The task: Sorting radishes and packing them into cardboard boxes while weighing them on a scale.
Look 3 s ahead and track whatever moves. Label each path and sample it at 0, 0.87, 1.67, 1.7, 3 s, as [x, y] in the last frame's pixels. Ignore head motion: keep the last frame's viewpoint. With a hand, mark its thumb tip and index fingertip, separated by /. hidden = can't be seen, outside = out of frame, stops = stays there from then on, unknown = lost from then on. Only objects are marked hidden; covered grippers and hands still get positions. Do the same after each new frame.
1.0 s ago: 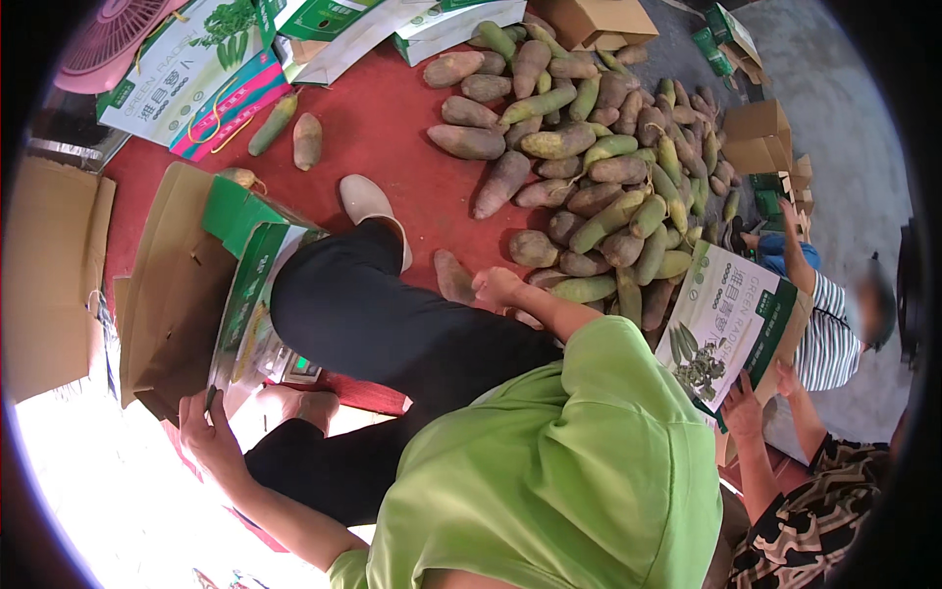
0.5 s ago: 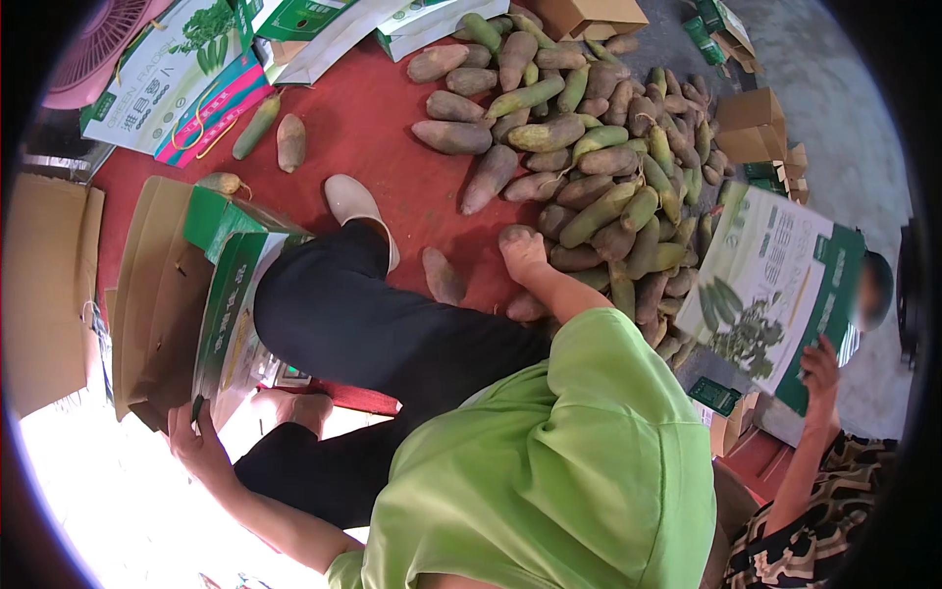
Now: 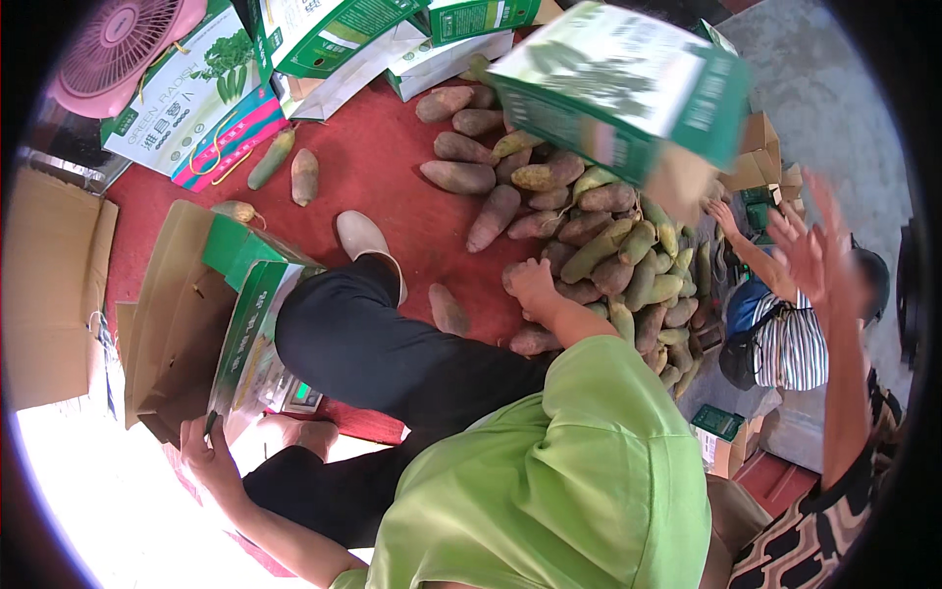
large green-brown radish: hidden hidden [446, 114] [425, 106] [646, 279]
left hand: [215, 422]/[211, 419] [222, 421]/[220, 416] [235, 426]/[235, 420] [235, 427]/[235, 420] [215, 421]/[211, 414]
right hand: [527, 302]/[520, 278] [569, 270]/[565, 264] [444, 147]/[450, 80] [412, 134]/[419, 53] [477, 229]/[482, 219]

